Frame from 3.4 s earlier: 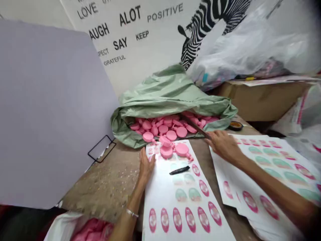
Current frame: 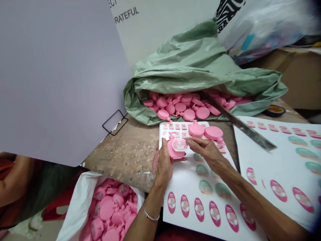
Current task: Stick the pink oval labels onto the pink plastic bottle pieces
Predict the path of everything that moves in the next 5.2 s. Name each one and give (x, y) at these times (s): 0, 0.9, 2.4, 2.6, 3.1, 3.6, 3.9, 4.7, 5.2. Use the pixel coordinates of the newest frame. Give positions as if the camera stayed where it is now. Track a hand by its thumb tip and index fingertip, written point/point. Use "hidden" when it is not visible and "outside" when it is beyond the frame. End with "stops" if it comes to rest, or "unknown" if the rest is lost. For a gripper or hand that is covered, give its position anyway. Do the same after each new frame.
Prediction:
small black craft knife: hidden hidden (193, 137) (220, 133) (198, 124) (186, 137) (177, 142) (182, 144) (182, 143)
pink plastic bottle piece: (176, 149) (179, 152) (180, 156) (167, 152) (129, 135) stops
pink plastic bottle piece: (197, 130) (197, 130) (197, 130) (197, 130) (195, 127) (158, 139) (161, 140) (164, 142) (164, 143)
pink oval label: (180, 145) (179, 151) (180, 156) (168, 152) (129, 135) stops
left hand: (165, 138)/(176, 139) (164, 140)/(181, 141) (169, 143)/(181, 145) (165, 144)/(169, 145) (165, 135)/(166, 137) (163, 139)/(162, 136) (167, 140)/(164, 136) (167, 138)/(169, 138) (168, 138)/(169, 138)
right hand: (187, 141)/(184, 141) (187, 148)/(185, 144) (181, 143)/(186, 130) (205, 132)/(209, 126) (189, 133)/(196, 127) (185, 137)/(184, 139) (179, 140)/(179, 143) (180, 142)/(181, 145) (180, 142)/(182, 144)

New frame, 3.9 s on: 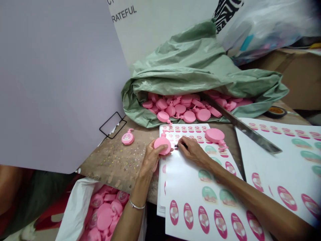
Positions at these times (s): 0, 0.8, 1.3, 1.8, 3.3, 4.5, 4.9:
small black craft knife: (178, 146) (183, 148) (183, 146) (182, 140) (207, 161) stops
pink plastic bottle piece: (162, 145) (166, 147) (166, 148) (167, 149) (184, 165) stops
pink oval label: hidden hidden (176, 147) (174, 140) (183, 162) stops
left hand: (168, 145)/(165, 140) (168, 142)/(169, 142) (169, 142)/(170, 142) (168, 143)/(170, 141) (170, 149)/(185, 149) (169, 149)/(183, 148) (179, 154)/(185, 150)
right hand: (180, 144)/(181, 147) (181, 146)/(182, 149) (181, 146)/(183, 148) (176, 143)/(182, 144) (192, 160)/(189, 153) stops

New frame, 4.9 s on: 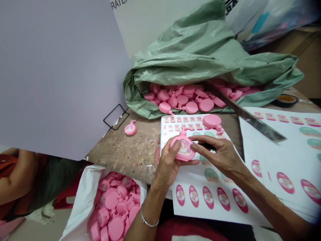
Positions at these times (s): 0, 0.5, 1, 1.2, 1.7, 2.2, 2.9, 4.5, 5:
small black craft knife: (206, 145) (207, 145) (206, 144) (205, 144) (199, 144) (201, 134) (220, 122) (237, 145) (246, 146)
partly used sticker sheet: (206, 170) (206, 170) (206, 170) (206, 170) (206, 170) (206, 170) (206, 170) (211, 169) (242, 168)
pink plastic bottle piece: (183, 148) (183, 149) (183, 148) (183, 149) (180, 149) (162, 139) (145, 131) stops
pink plastic bottle piece: (212, 121) (212, 121) (212, 121) (212, 121) (212, 121) (212, 121) (208, 119) (179, 160) (164, 157)
left hand: (178, 139)/(185, 136) (182, 143)/(184, 137) (176, 142)/(182, 134) (171, 138)/(184, 135) (182, 143)/(184, 139) unknown
right hand: (191, 145)/(189, 140) (193, 145)/(188, 141) (197, 141)/(192, 142) (196, 141)/(193, 143) (196, 143)/(195, 142) (185, 138)/(194, 126) (214, 124)/(218, 124) (227, 140)/(237, 147) unknown

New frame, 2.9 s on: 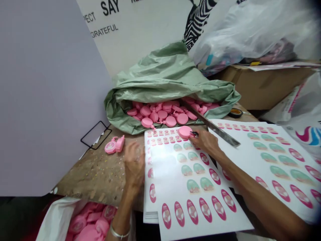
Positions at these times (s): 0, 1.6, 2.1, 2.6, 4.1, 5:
small black craft knife: (195, 134) (210, 153) (215, 154) (222, 156) (180, 174) (179, 172)
partly used sticker sheet: (191, 179) (190, 179) (215, 170) (248, 157) stops
pink plastic bottle piece: (185, 132) (160, 176) (146, 175) (155, 176) (158, 177) hidden
left hand: (142, 148)/(140, 143) (164, 169)/(161, 163) (151, 169)/(147, 159) (158, 168)/(157, 167) (145, 164)/(159, 164) unknown
right hand: (190, 136)/(193, 135) (202, 150)/(210, 155) unknown

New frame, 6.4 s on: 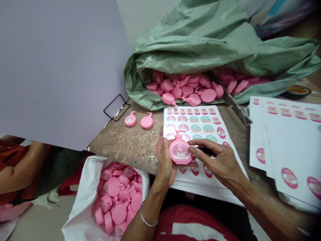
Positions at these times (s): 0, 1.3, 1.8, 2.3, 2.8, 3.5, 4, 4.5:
small black craft knife: (207, 151) (204, 98) (198, 116) (185, 143) (184, 146) (204, 134) (201, 135) (200, 135)
pink plastic bottle piece: (181, 151) (133, 128) stops
pink plastic bottle piece: (194, 100) (194, 99) (184, 117) (165, 132) (171, 132) (176, 135) (178, 138) (178, 138)
pink oval label: (180, 151) (133, 128) stops
pink oval label: hidden (172, 148) (172, 148) (172, 148) (172, 148) (179, 132) (178, 137) (178, 137)
left hand: (166, 138)/(179, 139) (139, 127)/(132, 120) (189, 132)/(179, 114) (165, 124)/(166, 125) (172, 125)/(173, 127) (165, 119)/(180, 125) (165, 123)/(182, 127) (165, 123)/(181, 128)
right hand: (189, 149)/(189, 145) (194, 102)/(204, 94) (188, 114)/(190, 116) (182, 142)/(183, 144) (182, 144)/(183, 149) (189, 132)/(185, 128) (187, 135)/(184, 132) (187, 135)/(185, 132)

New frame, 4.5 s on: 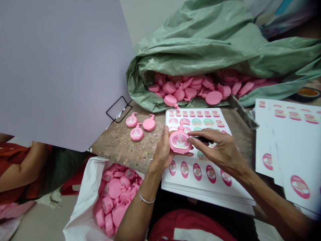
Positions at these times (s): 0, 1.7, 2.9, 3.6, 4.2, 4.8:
pink plastic bottle piece: (180, 141) (145, 133) stops
pink plastic bottle piece: (214, 98) (217, 97) (180, 145) (178, 144) (182, 145) (181, 145)
pink oval label: hidden hidden hidden (187, 139) (183, 144) (182, 145)
left hand: (167, 126)/(184, 131) (167, 128)/(167, 130) (182, 136)/(183, 135) (181, 136)/(182, 135) (169, 130)/(184, 133) (167, 130)/(184, 134)
right hand: (190, 139)/(188, 136) (212, 95)/(220, 94) (196, 136)/(198, 139) (192, 137)/(199, 138) (190, 141)/(187, 140) (189, 141)/(186, 139)

